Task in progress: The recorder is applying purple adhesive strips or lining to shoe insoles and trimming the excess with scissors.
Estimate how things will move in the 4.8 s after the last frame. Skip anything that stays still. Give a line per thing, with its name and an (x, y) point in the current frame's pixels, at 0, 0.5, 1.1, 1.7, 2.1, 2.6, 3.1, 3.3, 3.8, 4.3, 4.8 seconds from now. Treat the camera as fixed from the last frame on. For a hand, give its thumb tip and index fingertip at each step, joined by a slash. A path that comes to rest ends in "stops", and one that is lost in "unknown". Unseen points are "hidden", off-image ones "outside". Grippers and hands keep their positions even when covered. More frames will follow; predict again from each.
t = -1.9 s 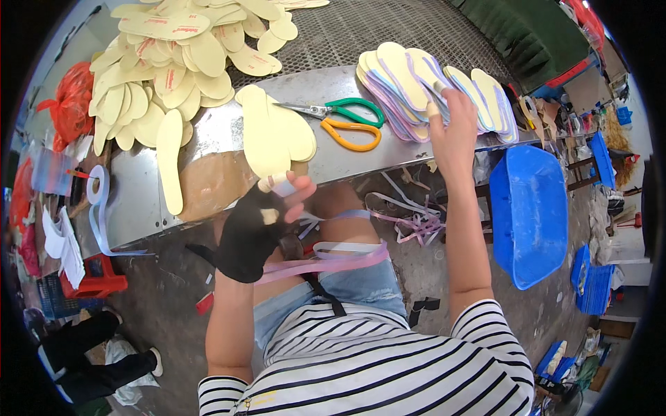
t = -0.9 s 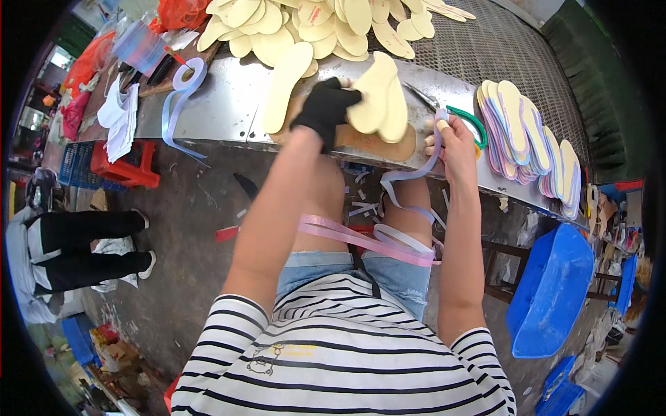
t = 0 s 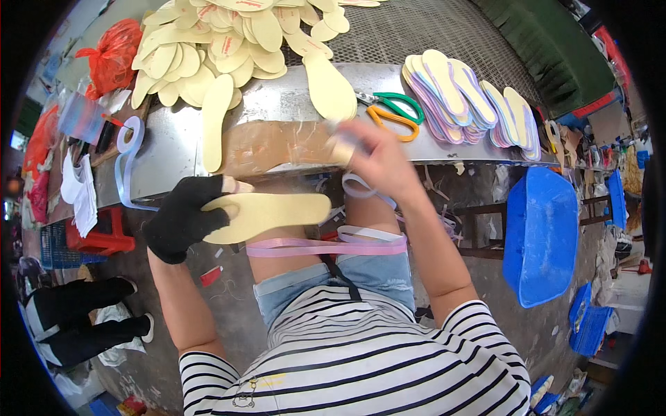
yellow insole (marked 319): (265, 213) (270, 162) (271, 174) (277, 185) (252, 178) (261, 170) (195, 172) (196, 171) (228, 154) (268, 164) (289, 211)
shiny purple adhesive strip: (354, 172) (351, 152) (303, 162) (302, 161) (283, 161) (281, 150) (246, 165) (253, 174) (280, 167) (301, 173) (310, 199)
left hand: (230, 213)/(241, 188) (259, 158)/(253, 139) (277, 182)/(267, 162) (281, 179)/(271, 153) (248, 150)/(248, 130) (237, 132)/(254, 110) (202, 148)/(222, 128) (211, 152)/(228, 133) (268, 149)/(269, 137) (307, 181)/(292, 153) (277, 225)/(270, 190)
right hand: (337, 151)/(338, 133) (352, 161)/(348, 143) (308, 164)/(303, 156) (302, 170)/(305, 165) (308, 168)/(311, 162) (299, 180)/(298, 175) (298, 176)/(295, 172) (295, 197)/(293, 194) (289, 188)/(298, 191) (287, 143)/(286, 140) (320, 212)/(317, 198)

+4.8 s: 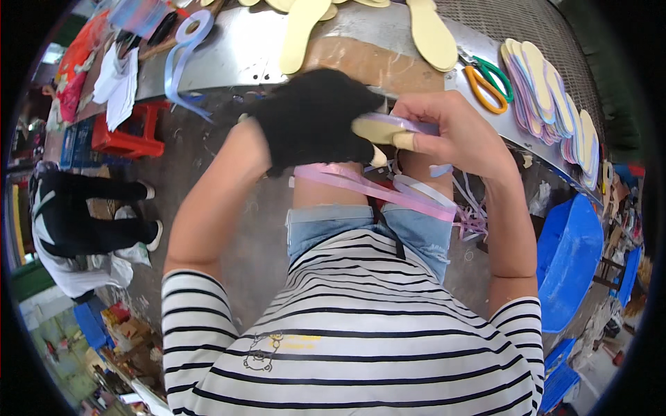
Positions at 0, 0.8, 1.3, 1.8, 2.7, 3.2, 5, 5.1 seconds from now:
yellow insole (marked 319): (380, 129) (339, 144) (354, 145) (374, 123) (366, 101) (309, 81) (347, 122) (352, 110)
scissors with green and orange handles: (479, 75) (479, 75) (479, 75) (479, 75) (479, 75) (479, 75) (433, 169) (479, 137)
shiny purple adhesive strip: (406, 125) (413, 107) (430, 100) (399, 103) (386, 85) (354, 92) (372, 108) (420, 157)
left hand: (363, 140)/(364, 101) (354, 128)/(360, 110) (367, 121)/(371, 105) (364, 87)/(367, 76) (386, 55)/(389, 51) (314, 63)/(333, 53) (348, 86)/(368, 93) (356, 85)/(374, 93)
right hand: (411, 143)/(411, 128) (456, 135)/(458, 123) (477, 119)/(476, 110) (409, 129)/(413, 123) (384, 106)/(387, 109) (385, 100)/(382, 99) (428, 191)/(451, 169) (470, 142)/(484, 142)

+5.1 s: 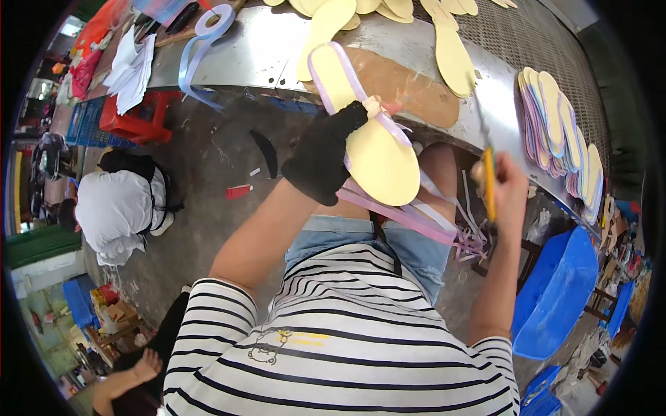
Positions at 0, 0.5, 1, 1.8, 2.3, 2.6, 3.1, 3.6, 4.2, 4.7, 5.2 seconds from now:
yellow insole (marked 319): (366, 130) (381, 113) (409, 166) (395, 173) (405, 189) (406, 189) (406, 154) (403, 140) (389, 120) (405, 112) (565, 120)
scissors with green and orange handles: (487, 166) (498, 122) stops
shiny purple adhesive strip: (429, 185) (435, 193) (440, 201) hidden hidden hidden hidden hidden (392, 194) (393, 174) (421, 171)
left hand: (373, 105)/(389, 114) (410, 112)/(407, 106) (431, 172)/(428, 157) (417, 103)/(415, 107) (415, 116)/(413, 123) (420, 127)/(421, 130) (411, 125)/(420, 119) (401, 103)/(409, 100) (399, 146)/(405, 156) (409, 123)/(413, 129) (395, 127)/(409, 125)
right hand: (478, 170)/(491, 171) (423, 155)/(432, 163) (460, 118)/(450, 122) (417, 141)/(425, 155) (422, 148)/(408, 154) (440, 119)/(435, 130) (429, 138)/(424, 153) (416, 153)/(413, 162) (450, 150)/(447, 141) (453, 169)/(443, 159) (572, 176)/(569, 168)

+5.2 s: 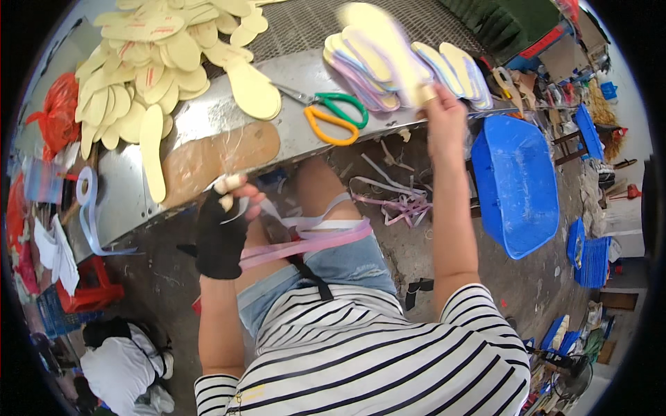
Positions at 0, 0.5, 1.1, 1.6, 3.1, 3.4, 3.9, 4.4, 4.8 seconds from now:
yellow insole (marked 319): (385, 50) (363, 54) stops
yellow insole: (152, 151) (152, 151) (163, 144) (197, 158) (206, 217) (190, 213) (191, 202) (154, 212) (149, 210)
shiny purple adhesive strip: (268, 208) (248, 161) (258, 194) (234, 187) (208, 176) (205, 188) (195, 175) (183, 202) (191, 212)
left hand: (222, 195)/(236, 181) (251, 182)/(258, 174) (161, 160)/(143, 157) (209, 190)/(196, 173) (196, 195)/(195, 174) (169, 186)/(175, 164) (164, 171)/(175, 146) (151, 199)/(163, 174) (157, 201)/(157, 177)
right hand: (423, 91)/(416, 87) (397, 110)/(396, 106) (251, 170)/(245, 167) (240, 190)/(241, 185) (211, 191)/(211, 185) (224, 189)/(223, 179) (211, 198)/(214, 197) (217, 199)/(217, 197) (220, 222)/(224, 220)

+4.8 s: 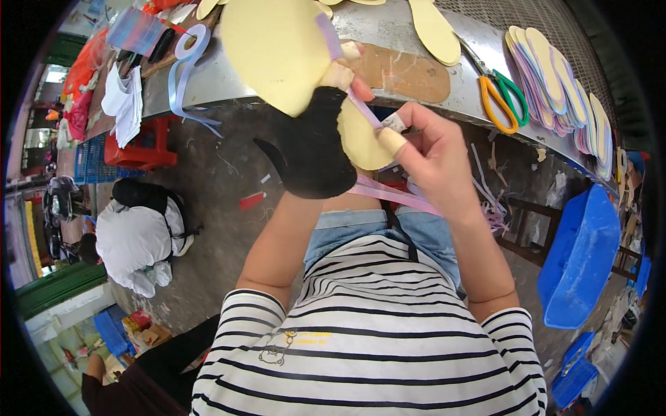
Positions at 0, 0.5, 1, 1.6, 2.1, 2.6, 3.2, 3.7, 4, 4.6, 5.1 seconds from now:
yellow insole: (312, 78) (339, 81) (335, 88) (371, 187) (373, 110) (354, 86) (373, 92) (362, 89) (354, 86) (339, 78) (371, 91)
shiny purple adhesive strip: (363, 108) (377, 118) (377, 114) (398, 166) (425, 89) (396, 115) (399, 112) (400, 134) (394, 128) (387, 113) (403, 123)
left hand: (337, 72)/(342, 48) (372, 88)/(361, 68) (372, 104)/(354, 74) (353, 196)/(350, 177) (375, 124)/(354, 81) (352, 75)/(358, 68) (397, 94)/(393, 83) (388, 87)/(386, 80) (377, 87)/(378, 79) (366, 69)/(359, 60) (399, 96)/(388, 81)
right hand: (384, 137)/(385, 136) (369, 143)/(373, 131) (387, 130)/(379, 103) (423, 163)/(413, 142) (427, 114)/(426, 99) (447, 107)/(433, 100) (391, 128)/(396, 135) (407, 136)/(394, 152) (411, 148)/(401, 142) (413, 146)/(411, 140) (395, 149)/(401, 152)

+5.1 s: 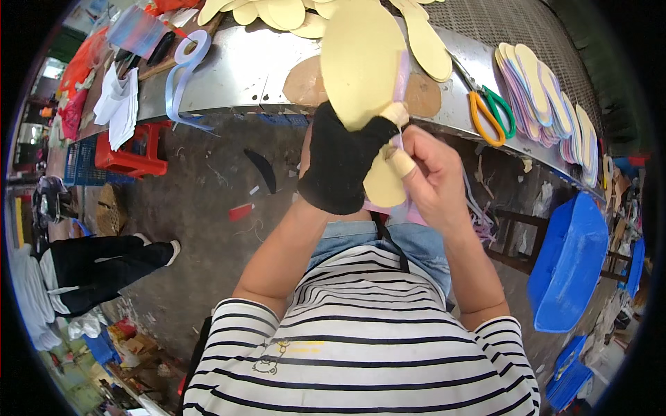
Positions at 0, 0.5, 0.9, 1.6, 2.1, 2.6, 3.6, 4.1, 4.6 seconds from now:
yellow insole: (370, 104) (392, 136) (363, 112) (365, 203) (356, 180) (345, 213) (347, 148) (347, 132) (328, 131)
shiny purple adhesive strip: (400, 135) (414, 141) (404, 128) (429, 156) (398, 148) (415, 160) (374, 142) (368, 118) (371, 151)
left hand: (398, 109)/(387, 95) (409, 153)/(408, 122) (330, 86)/(305, 65) (383, 205)/(383, 198) (363, 158)/(368, 143) (368, 203)/(365, 191) (359, 105)/(357, 98) (363, 119)/(367, 105) (360, 137)/(362, 128)
right hand: (391, 160)/(397, 163) (420, 105)/(416, 124) (410, 165)/(407, 155) (485, 141)/(476, 129) (417, 169)/(418, 155) (473, 157)/(468, 141) (392, 149)/(389, 144) (382, 128)/(381, 126) (378, 161)/(380, 162)

